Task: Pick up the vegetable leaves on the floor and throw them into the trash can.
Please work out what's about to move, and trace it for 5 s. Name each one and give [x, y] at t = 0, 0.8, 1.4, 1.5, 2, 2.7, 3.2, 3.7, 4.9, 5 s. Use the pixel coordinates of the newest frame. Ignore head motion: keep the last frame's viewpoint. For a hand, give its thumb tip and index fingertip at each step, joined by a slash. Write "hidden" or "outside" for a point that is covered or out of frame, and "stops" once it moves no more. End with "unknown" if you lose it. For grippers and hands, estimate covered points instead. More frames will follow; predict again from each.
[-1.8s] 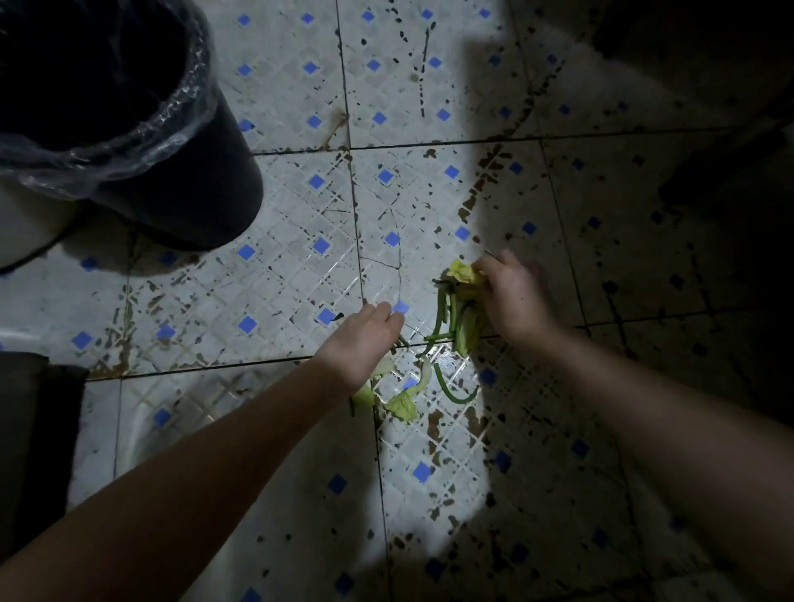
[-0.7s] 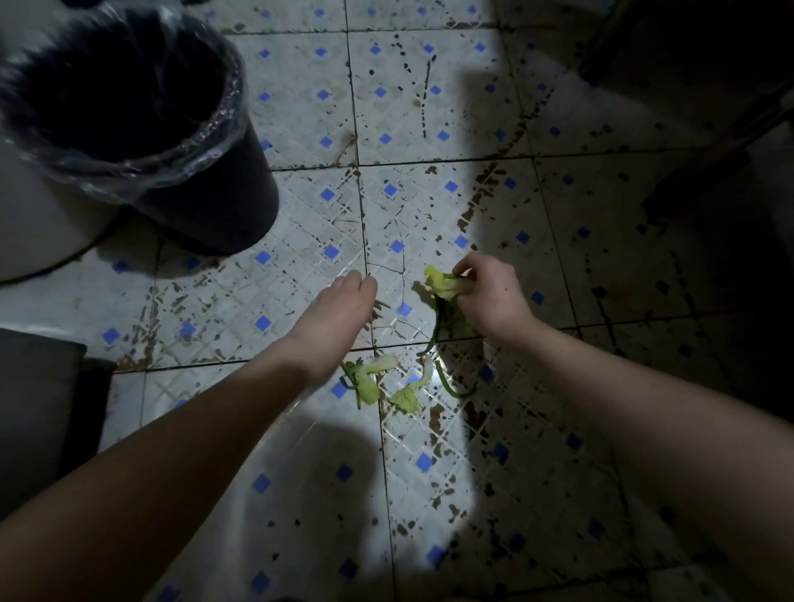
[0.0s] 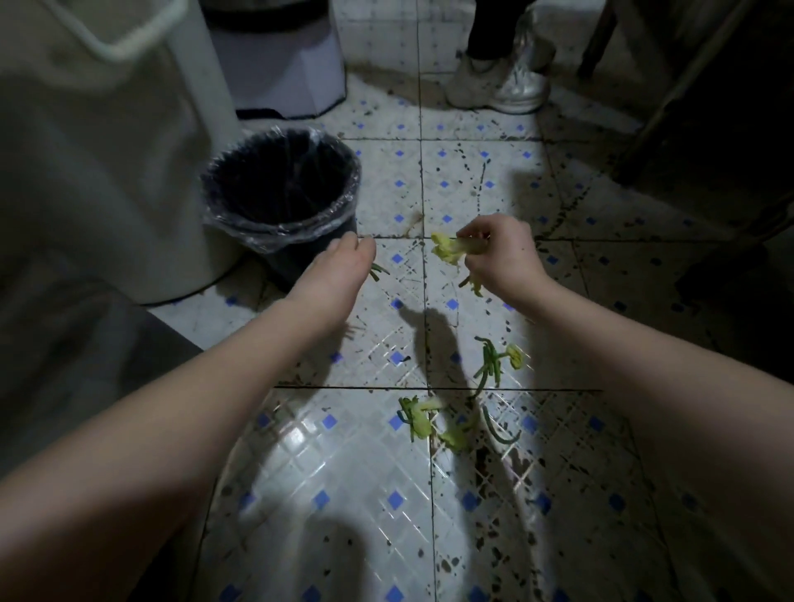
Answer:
yellow-green leaf bunch: [452, 249] [360, 157] [284, 221] [284, 221] hidden hidden hidden hidden hidden hidden
small bunch of green stalk scraps: [376, 271] [275, 196] hidden hidden hidden hidden hidden hidden hidden hidden
bunch of green stems with a small leaf: [494, 360] [494, 360] [494, 360] [494, 360] [494, 360] [494, 360] [485, 355] [478, 364] [486, 296] [481, 289]
pale green leaf and stem bunch: [418, 416] [418, 416] [418, 416] [418, 416] [418, 416] [418, 416] [418, 416] [430, 414] [391, 341] [388, 325]
left hand: [334, 275]/[364, 256] [249, 193]/[261, 177] [244, 211]/[249, 192] [254, 210]/[259, 190] [359, 213]/[364, 194] [421, 318]/[425, 302] [425, 384]/[426, 378] [418, 422]/[418, 407] [367, 347]/[383, 329] [361, 327]/[379, 313]
right hand: [478, 255]/[459, 231] [391, 162]/[373, 141] [308, 180]/[307, 153] [320, 179]/[317, 153] [457, 223]/[454, 200] [506, 334]/[502, 317] [473, 365]/[486, 341] [498, 377]/[479, 354] [511, 301]/[478, 285] [506, 291]/[472, 274]

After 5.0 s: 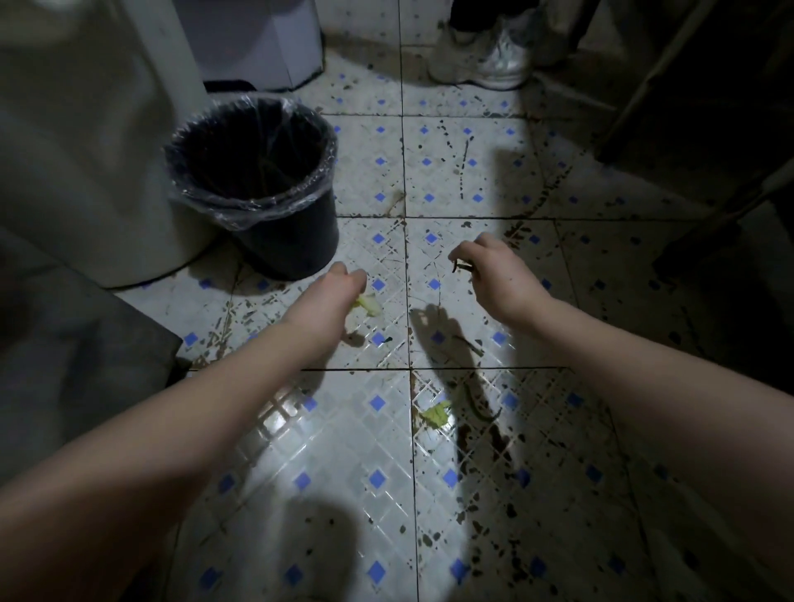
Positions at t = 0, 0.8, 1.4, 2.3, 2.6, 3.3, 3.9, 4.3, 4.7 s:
bunch of green stems with a small leaf: [460, 266] [335, 161] hidden hidden hidden hidden hidden hidden hidden
pale green leaf and stem bunch: [367, 305] [242, 181] [255, 194] hidden hidden hidden hidden hidden hidden
left hand: [339, 307]/[358, 293] [207, 171]/[220, 152] [179, 195]/[202, 171] [290, 211]/[300, 189] [352, 256]/[364, 237] [376, 338]/[390, 329] [372, 343]/[389, 328] [413, 380]/[430, 370] [442, 404]/[456, 389]
right hand: [486, 269]/[452, 252] [369, 168]/[323, 148] [281, 162]/[259, 141] [409, 200]/[382, 184] [451, 262]/[425, 243] [481, 341]/[464, 330] [472, 343]/[463, 335] [495, 346]/[486, 342] [504, 384]/[503, 387]

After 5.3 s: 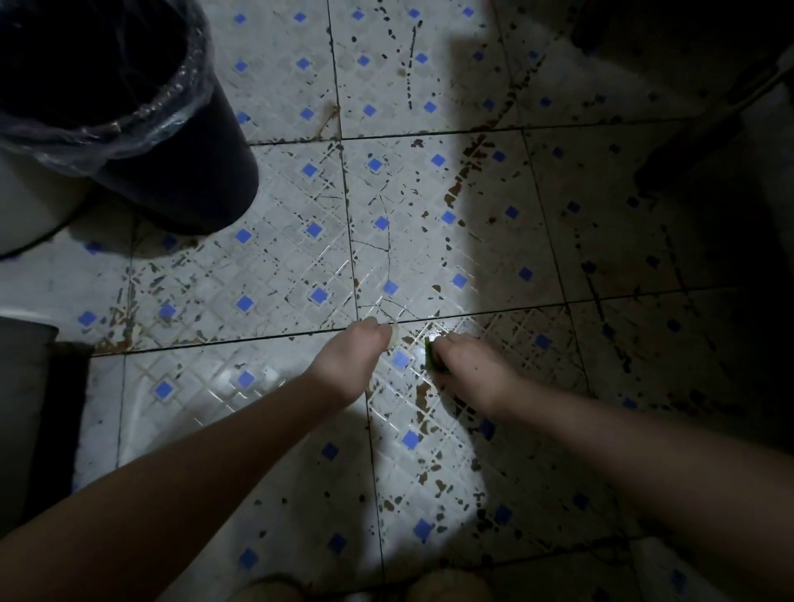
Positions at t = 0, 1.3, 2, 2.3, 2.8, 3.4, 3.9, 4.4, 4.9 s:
green leaf with white stalk: hidden hidden [14, 71] [53, 97] [74, 125] hidden hidden hidden hidden
long curved green stem: [432, 355] [367, 229] [147, 71] [75, 58] hidden hidden hidden hidden hidden
left hand: [365, 339]/[379, 345] [210, 260]/[218, 268] outside outside/[11, 99] [15, 139]/[16, 70] [49, 119]/[19, 74] outside unknown
right hand: [433, 368]/[437, 360] [384, 215]/[391, 215] [153, 49]/[160, 52] [116, 29]/[104, 37] [136, 53]/[125, 46] [239, 113]/[215, 85] outside unknown

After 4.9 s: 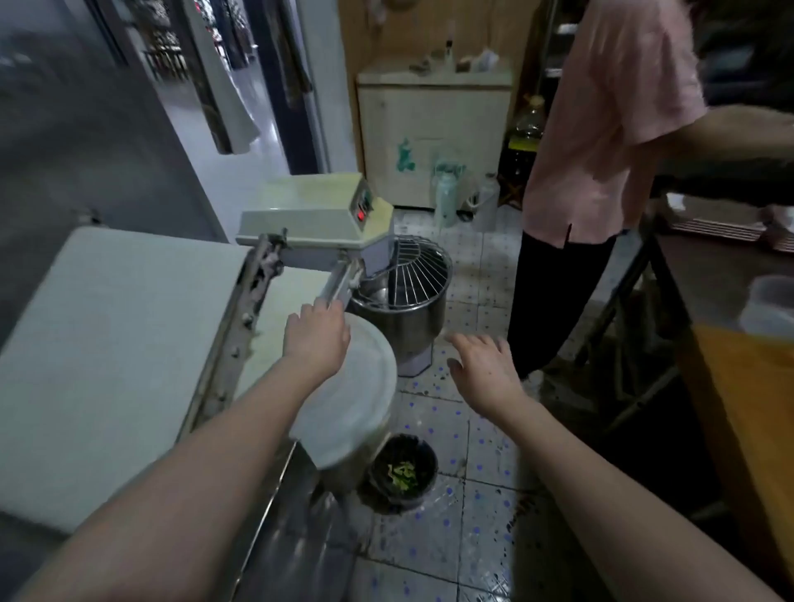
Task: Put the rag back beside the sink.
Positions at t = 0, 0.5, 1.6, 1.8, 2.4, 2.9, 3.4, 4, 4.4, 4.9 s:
left hand: [344, 321]/[335, 308] [187, 283]/[175, 267] unknown
right hand: [453, 354]/[446, 329] [345, 258]/[327, 244] outside unknown

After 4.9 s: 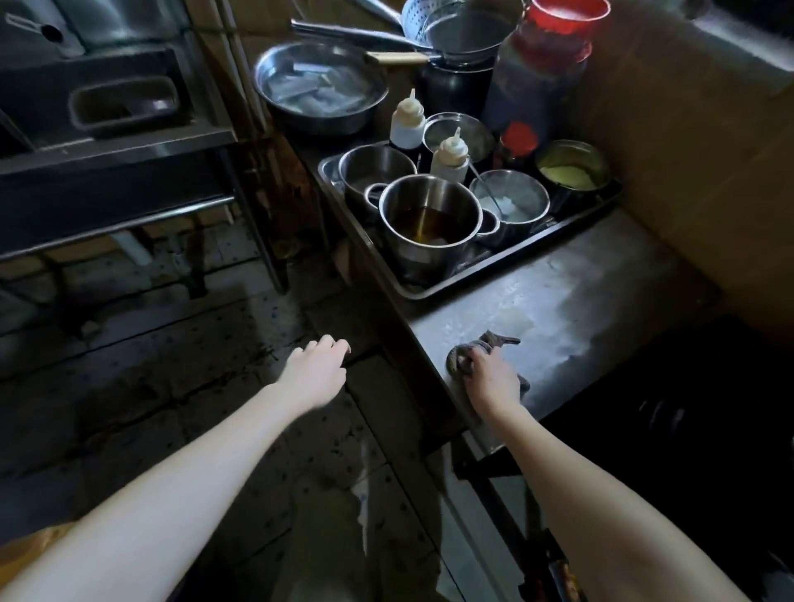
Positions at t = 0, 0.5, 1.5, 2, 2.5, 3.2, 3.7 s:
gray rag: [478, 356] [401, 321] [140, 157] [121, 108] [108, 96] [110, 107] [112, 101]
left hand: [342, 362]/[346, 344] [254, 293]/[261, 281] [39, 210]/[42, 204] [31, 168]/[34, 165] [16, 138]/[22, 137] [14, 102]/[20, 102] outside
right hand: [471, 367]/[468, 354] [396, 334]/[387, 326] [162, 172]/[153, 165] [149, 126]/[136, 117] [139, 113]/[127, 105] [126, 121]/[132, 117] [100, 5]/outside

